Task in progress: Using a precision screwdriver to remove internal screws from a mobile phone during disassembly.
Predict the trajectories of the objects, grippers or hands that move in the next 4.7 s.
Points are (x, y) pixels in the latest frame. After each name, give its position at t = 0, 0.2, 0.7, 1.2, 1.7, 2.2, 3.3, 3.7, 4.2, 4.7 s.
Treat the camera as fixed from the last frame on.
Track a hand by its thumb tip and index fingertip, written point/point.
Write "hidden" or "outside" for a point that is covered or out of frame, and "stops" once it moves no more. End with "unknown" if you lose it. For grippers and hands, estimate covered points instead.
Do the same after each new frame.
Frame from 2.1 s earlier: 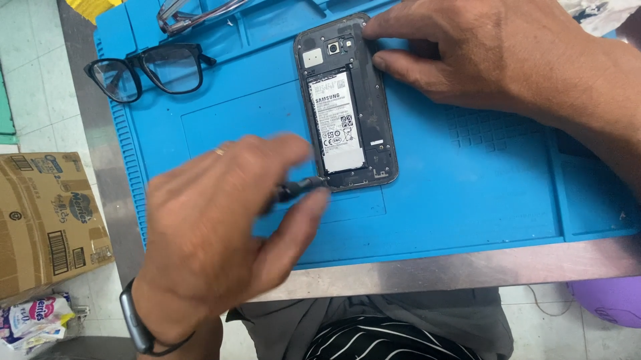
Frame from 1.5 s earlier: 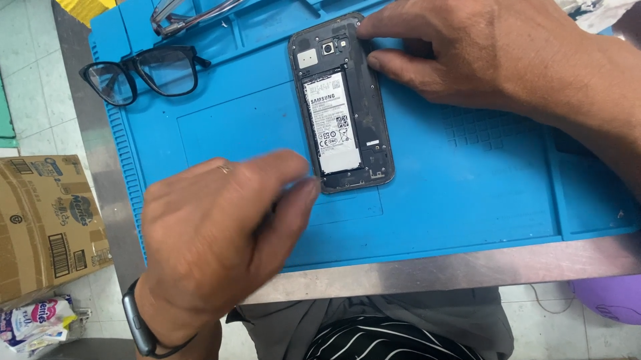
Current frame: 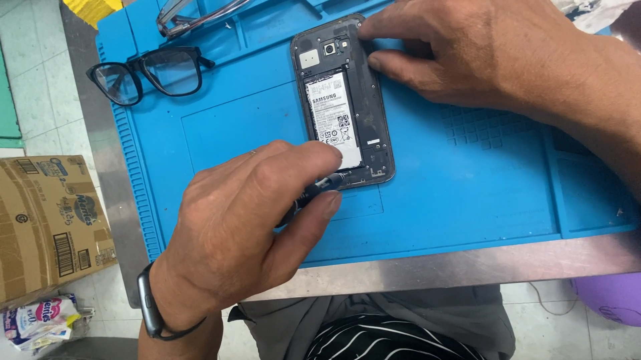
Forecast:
dark precision screwdriver: (309, 194) (304, 229) (314, 190) (306, 190) (319, 198) (306, 186) (324, 175) (319, 172) (286, 178) hidden
left hand: (333, 195)/(330, 158) (330, 213)/(349, 179) (352, 186)/(332, 148) (315, 176)/(324, 163) (363, 236)/(338, 160) (349, 178)/(317, 153) (344, 179)/(346, 135) (351, 184)/(335, 134) (360, 162)/(264, 180) (342, 160)/(321, 166)

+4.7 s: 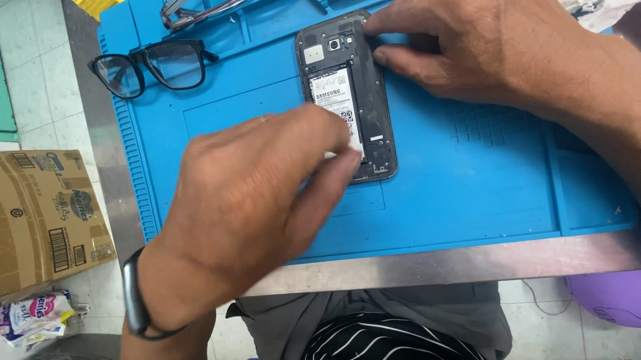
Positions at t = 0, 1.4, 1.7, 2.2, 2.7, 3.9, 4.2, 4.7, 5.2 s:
dark precision screwdriver: hidden (327, 174) (292, 177) (314, 175) (340, 173) (317, 167) (292, 169) (330, 170) (333, 166)
left hand: (351, 152)/(330, 158) (361, 185)/(338, 145) (353, 179)/(272, 175) (348, 171)/(354, 163) (369, 181)/(356, 138) (354, 188)/(331, 122) (352, 159)/(281, 169) (338, 165)/(346, 154) (339, 160)/(351, 142)

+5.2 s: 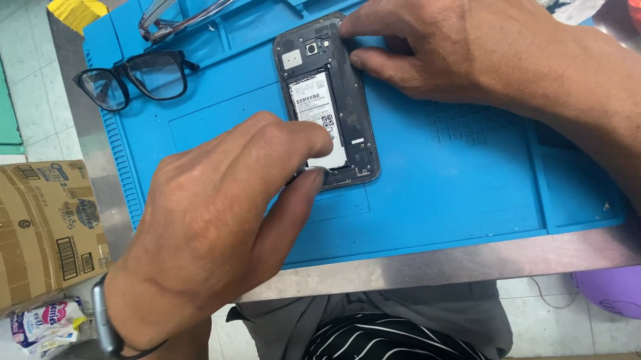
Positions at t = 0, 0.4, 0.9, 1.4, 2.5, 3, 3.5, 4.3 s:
dark precision screwdriver: (303, 173) (302, 176) (300, 179) (284, 177) (309, 174) (316, 173) (317, 177) (309, 173)
left hand: (310, 167)/(319, 149) (298, 193)/(332, 175) (313, 184)/(328, 145) (312, 143)/(317, 128) (334, 177)/(332, 135) (333, 177)/(342, 139) (370, 169)/(317, 166) (365, 169)/(319, 148)

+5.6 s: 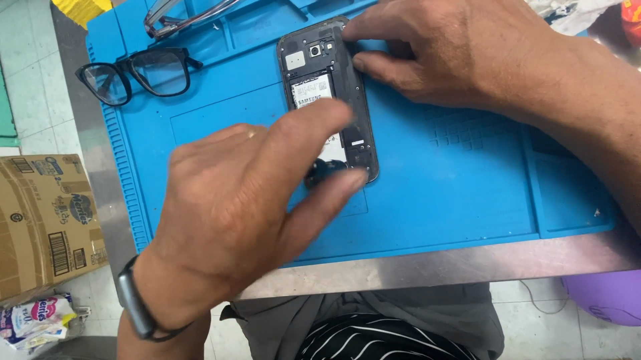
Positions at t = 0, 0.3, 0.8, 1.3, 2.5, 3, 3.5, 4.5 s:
dark precision screwdriver: (320, 170) (313, 171) hidden hidden (302, 186) (316, 178) stops
left hand: (360, 172)/(338, 116) (362, 162)/(325, 141) (360, 172)/(298, 190) (345, 160)/(358, 117) (355, 187)/(289, 184) (345, 181)/(345, 135) (344, 162)/(350, 129) (322, 184)/(343, 134)

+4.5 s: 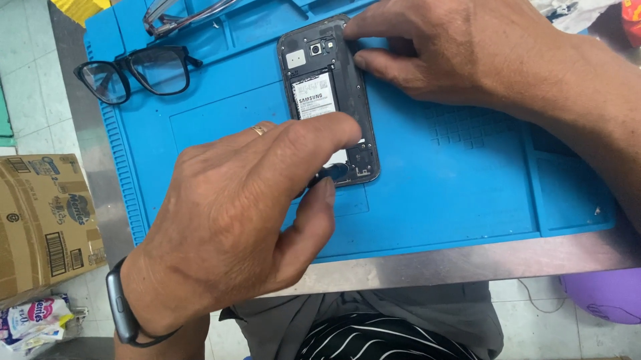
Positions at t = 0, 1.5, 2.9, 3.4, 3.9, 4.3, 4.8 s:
dark precision screwdriver: (324, 176) (304, 173) (307, 144) (320, 156) (333, 167) hidden hidden
left hand: (325, 183)/(346, 133) (359, 197)/(315, 148) (339, 149)/(333, 104) (330, 188)/(365, 175) (380, 182)/(347, 139) (316, 172)/(355, 156) (323, 163)/(373, 158)

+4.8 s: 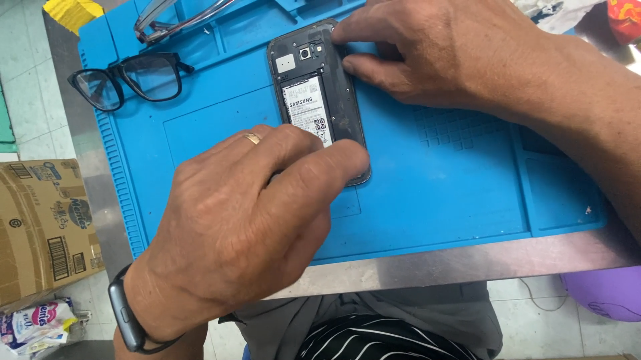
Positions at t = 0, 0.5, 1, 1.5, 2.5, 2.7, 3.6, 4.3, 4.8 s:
left hand: (309, 167)/(357, 162) (320, 156)/(360, 148) (322, 175)/(351, 141) (326, 169)/(361, 138) (343, 183)/(371, 132) (371, 176)/(351, 166) (378, 183)/(348, 147) (358, 204)/(397, 178) (350, 178)/(374, 157)

